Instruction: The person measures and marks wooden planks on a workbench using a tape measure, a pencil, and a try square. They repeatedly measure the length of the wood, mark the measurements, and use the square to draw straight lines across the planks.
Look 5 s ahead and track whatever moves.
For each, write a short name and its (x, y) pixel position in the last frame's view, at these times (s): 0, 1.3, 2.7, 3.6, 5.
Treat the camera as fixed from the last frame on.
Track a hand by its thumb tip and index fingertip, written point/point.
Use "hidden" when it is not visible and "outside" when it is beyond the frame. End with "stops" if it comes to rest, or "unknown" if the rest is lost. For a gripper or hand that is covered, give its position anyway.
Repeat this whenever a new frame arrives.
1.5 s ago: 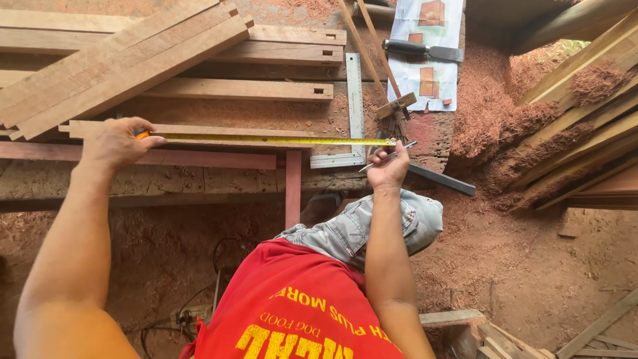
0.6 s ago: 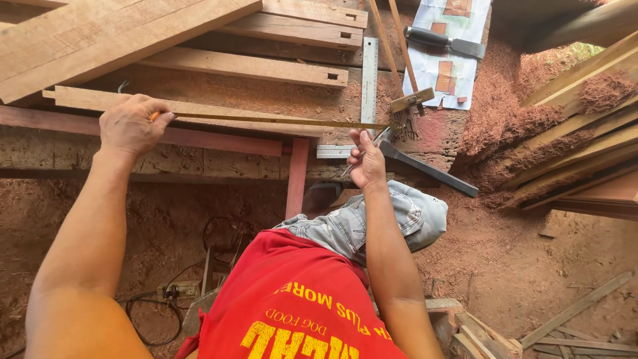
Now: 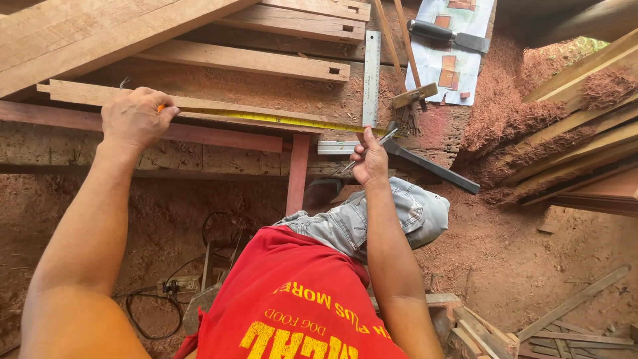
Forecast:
orange and black tape measure: (159, 108) (163, 107) (168, 107) (175, 109) (176, 105)
right hand: (370, 128)/(369, 127) (368, 129)/(370, 125) (369, 128)/(370, 124) (374, 133)/(368, 134) (338, 135)/(342, 133)

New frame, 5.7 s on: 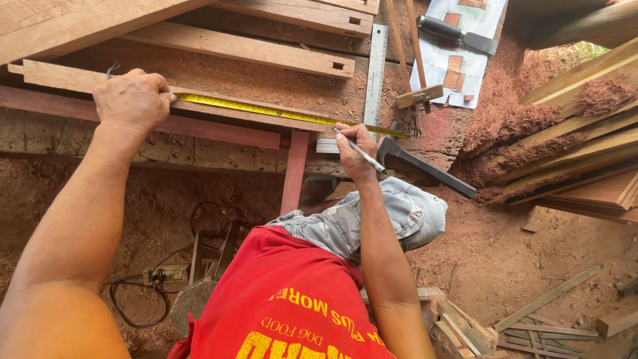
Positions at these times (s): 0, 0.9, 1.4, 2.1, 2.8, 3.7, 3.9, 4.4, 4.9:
orange and black tape measure: (166, 96) (183, 114) (195, 115) (358, 144) (378, 153) (381, 155) (380, 154) (372, 158) (366, 158)
silver pen: (360, 151) (401, 157) (416, 164) (414, 166) (411, 168) (412, 172) (411, 170) (407, 168) (395, 180)
wooden plank with tenon ends: (179, 99) (179, 99) (179, 99) (179, 99) (179, 99) (199, 103) (198, 104) (193, 103) (193, 103)
left hand: (176, 97)/(164, 97) (196, 112)/(189, 113) (212, 119)/(207, 117) (373, 160)/(363, 133) (184, 63)/(130, 95) (231, 120)/(255, 106) (224, 120)/(249, 105) (270, 135)/(279, 85) (354, 184)/(369, 135)
right hand: (339, 134)/(342, 134) (407, 136)/(402, 132) (419, 140)/(414, 139) (406, 136)/(400, 136) (410, 137)/(399, 136) (410, 142)/(401, 142) (409, 143)/(400, 142) (405, 139)/(394, 139) (384, 150)/(377, 145)

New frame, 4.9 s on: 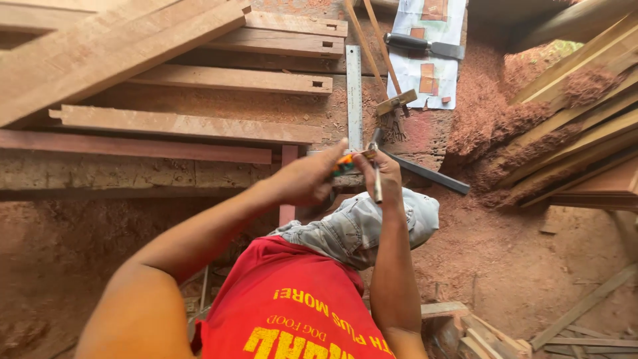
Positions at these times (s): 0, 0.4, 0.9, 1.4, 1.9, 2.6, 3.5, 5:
orange and black tape measure: (346, 163) (272, 138) (161, 128) (168, 130) stops
silver pen: (377, 179) (413, 161) (461, 161) (429, 160) (367, 166) (353, 164) stops
left hand: (339, 188)/(345, 140) (281, 146)/(277, 130) (180, 127)/(173, 127) (184, 128)/(176, 127) (183, 129)/(173, 129) stops
right hand: (362, 152)/(355, 150) (398, 134)/(388, 139) (469, 143)/(454, 140) (434, 136)/(419, 126) (357, 145)/(353, 137) (337, 149)/(340, 144) (336, 152)/(338, 148) (332, 150)/(334, 147)

